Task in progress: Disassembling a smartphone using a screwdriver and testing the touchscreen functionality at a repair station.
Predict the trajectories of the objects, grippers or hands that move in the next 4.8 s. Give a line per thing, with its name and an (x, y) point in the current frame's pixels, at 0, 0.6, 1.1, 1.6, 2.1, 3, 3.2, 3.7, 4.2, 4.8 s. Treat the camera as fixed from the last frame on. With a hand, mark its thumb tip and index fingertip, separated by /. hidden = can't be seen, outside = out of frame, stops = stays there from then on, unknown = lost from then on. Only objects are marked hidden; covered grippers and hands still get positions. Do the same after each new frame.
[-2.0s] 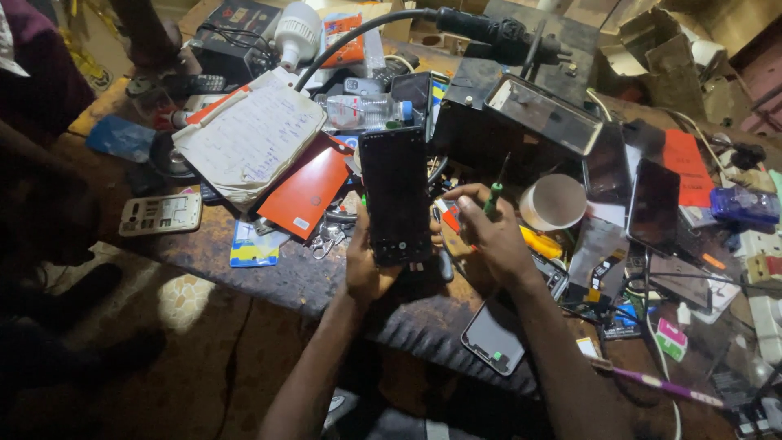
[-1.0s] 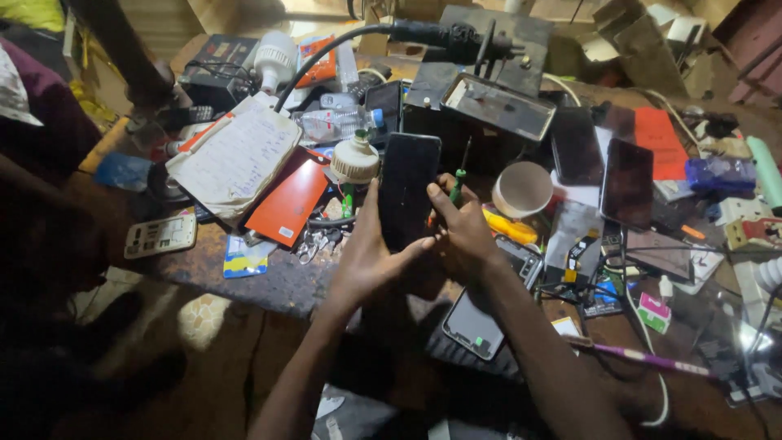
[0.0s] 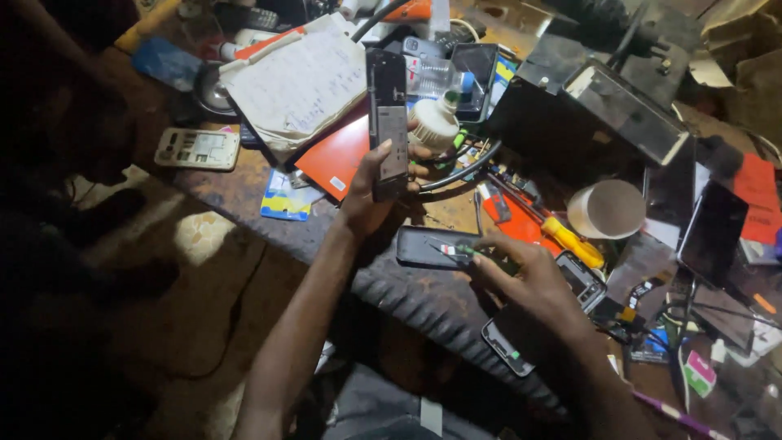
black Nokia smartphone: (387, 125) (388, 129) (341, 108) (367, 122) (348, 116) (328, 116) (328, 113) (330, 112) (330, 112) (337, 113)
green-handled screwdriver: (464, 253) (495, 240) (682, 211) (601, 358) (547, 363) (452, 246) (453, 247) (483, 237) (549, 209) (521, 223)
left hand: (386, 143)/(417, 126) (369, 141)/(418, 127) (352, 154)/(348, 135) (364, 149)/(402, 117) (351, 146)/(384, 111) (316, 138)/(373, 105) (316, 135)/(374, 101) (315, 135)/(376, 104) (325, 138)/(375, 105) (335, 141)/(380, 106)
right hand: (476, 263)/(473, 244) (484, 257)/(488, 236) (682, 218)/(685, 209) (584, 364)/(584, 347) (518, 379)/(545, 357) (441, 273)/(446, 227) (442, 273)/(444, 231) (461, 253)/(465, 218) (547, 219)/(551, 212) (525, 232)/(521, 218)

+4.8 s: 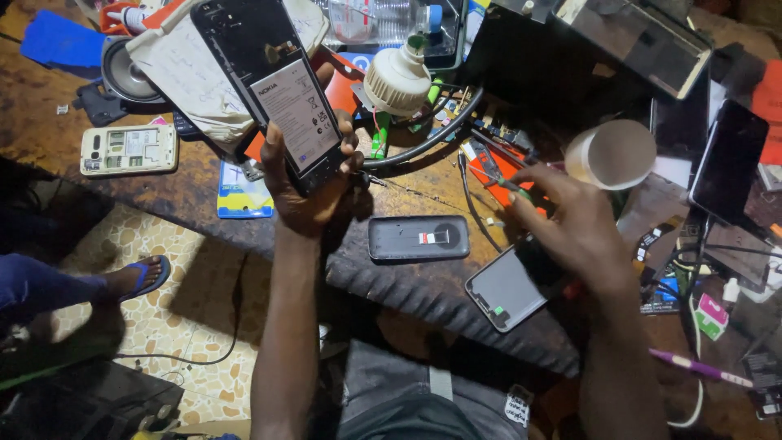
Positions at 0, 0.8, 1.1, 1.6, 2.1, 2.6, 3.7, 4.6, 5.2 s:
black Nokia smartphone: (271, 93) (341, 106) (349, 111) (351, 111) (455, 143) (500, 170) (523, 282) (504, 329) (524, 369)
green-handled screwdriver: (513, 189) (450, 183) (441, 182) (444, 202) stops
left hand: (272, 133)/(327, 72) (308, 121)/(384, 108) (313, 121)/(397, 107) (312, 126)/(399, 103) (488, 209)/(434, 128) (531, 250)/(464, 141) (485, 375)/(471, 295) (520, 412)/(465, 300) outside/(517, 338)
right hand: (518, 200)/(512, 183) (452, 201)/(455, 175) (447, 206)/(450, 177) (521, 163)/(521, 151) (523, 200)/(483, 149) (520, 164)/(501, 165) (570, 270)/(513, 234) (550, 349)/(504, 303) (555, 382)/(536, 397)

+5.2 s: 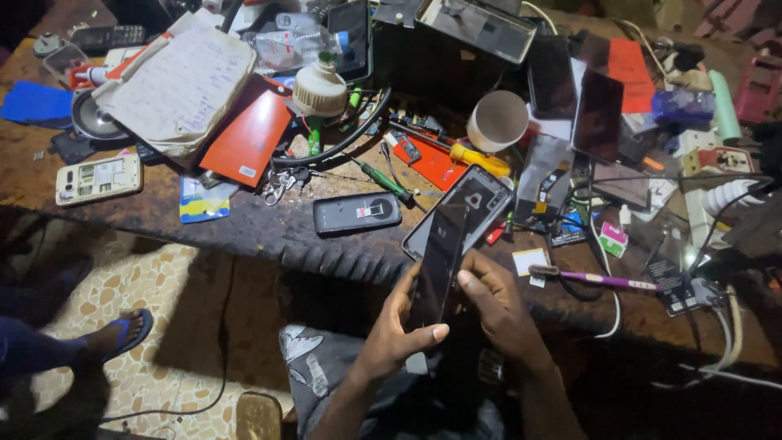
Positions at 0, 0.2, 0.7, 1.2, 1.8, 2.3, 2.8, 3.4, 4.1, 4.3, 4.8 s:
black Nokia smartphone: (439, 271) (440, 271) (422, 261) (452, 260) (464, 274) (466, 276) (462, 275) (455, 262) (455, 259) (454, 253) (464, 248)
left hand: (445, 328)/(438, 259) (451, 330)/(435, 256) (444, 319)/(396, 245) (474, 308)/(433, 237) (480, 331)/(459, 258) (482, 334)/(466, 259) (480, 339)/(449, 253) (475, 338)/(422, 246) (419, 309)/(423, 247) (412, 285)/(429, 239) (436, 310)/(430, 234)
right hand: (460, 273)/(452, 292) (461, 278)/(456, 293) (451, 287)/(451, 257) (479, 280)/(476, 264) (489, 277)/(455, 267) (492, 279)/(460, 274) (492, 284)/(464, 271) (469, 274)/(459, 250) (466, 286)/(454, 248) (458, 300)/(448, 246) (456, 270)/(463, 234)

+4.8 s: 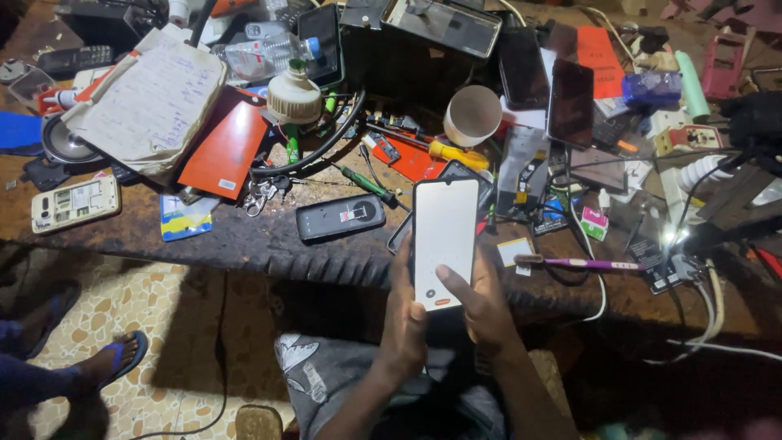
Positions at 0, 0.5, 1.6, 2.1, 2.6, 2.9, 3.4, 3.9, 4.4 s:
black Nokia smartphone: (445, 244) (440, 247) (437, 249) (438, 248) (440, 248) (439, 250) (440, 248) (430, 225) (425, 130)
left hand: (417, 309)/(411, 233) (398, 296)/(409, 232) (392, 306)/(406, 234) (401, 306)/(407, 235) (408, 317)/(407, 238) (389, 296)/(405, 235) (408, 297)/(413, 233) (407, 261)/(393, 204) (401, 156)/(394, 114)
right hand: (440, 267)/(446, 231) (453, 292)/(436, 244) (431, 294)/(439, 243) (439, 287)/(441, 238) (440, 274)/(437, 245) (443, 300)/(442, 249) (452, 296)/(435, 239) (440, 275)/(424, 222) (437, 177)/(421, 143)

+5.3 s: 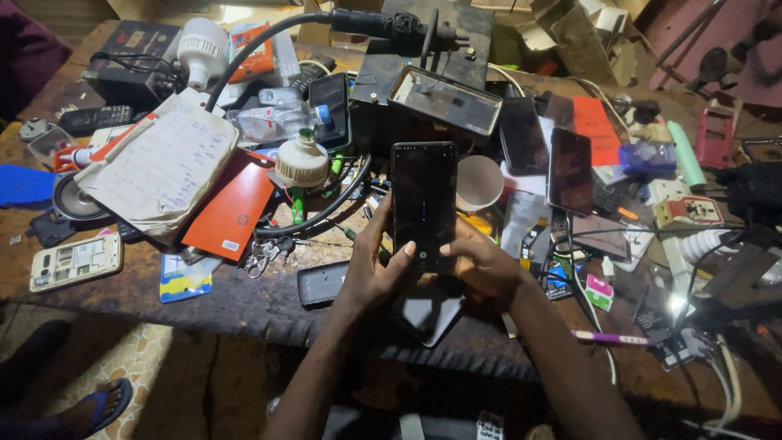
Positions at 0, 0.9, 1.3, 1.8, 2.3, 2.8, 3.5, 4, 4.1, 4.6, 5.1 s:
right hand: (441, 250)/(423, 219) (435, 242)/(419, 222) (437, 237)/(419, 219) (437, 250)/(417, 223) (442, 237)/(411, 221) (436, 240)/(414, 228) (432, 254)/(414, 226) (430, 245)/(422, 230) (456, 208)/(418, 217) (425, 256)/(414, 236) (423, 251)/(411, 229)

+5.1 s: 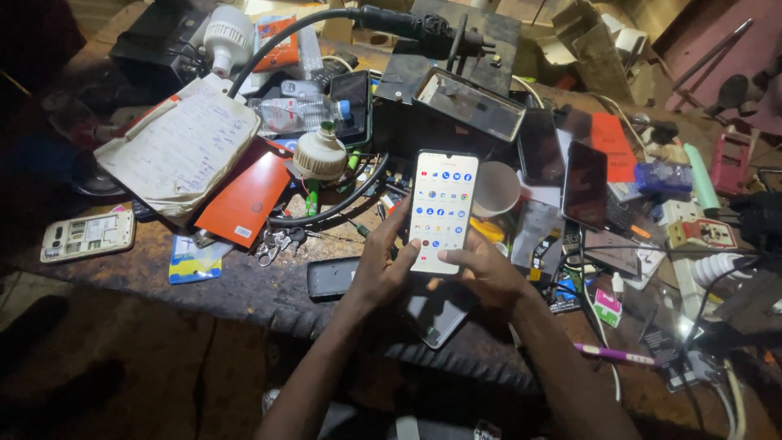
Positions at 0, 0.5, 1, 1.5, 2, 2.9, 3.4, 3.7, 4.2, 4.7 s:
black Nokia smartphone: (442, 213) (442, 215) (443, 213) (442, 215) (440, 214) (385, 259) (396, 276) (406, 279) (388, 294) (396, 297)
grey smartphone back cover: (444, 306) (444, 306) (444, 306) (444, 306) (444, 306) (444, 306) (457, 300) (465, 309) (492, 297) (476, 300)
left hand: (416, 244)/(412, 191) (418, 248)/(413, 191) (417, 248)/(413, 191) (416, 250)/(413, 194) (423, 249)/(411, 189) (346, 268)/(426, 235) (397, 306)/(409, 259) (425, 315)/(400, 258) (365, 303)/(418, 272) (395, 309)/(417, 271)
right hand: (438, 252)/(426, 230) (435, 256)/(429, 234) (458, 222)/(429, 220) (440, 254)/(429, 240) (447, 228)/(432, 240) (523, 282)/(509, 272) (463, 305)/(488, 296) (482, 307)/(489, 283) (512, 289)/(484, 274) (509, 294)/(468, 273)

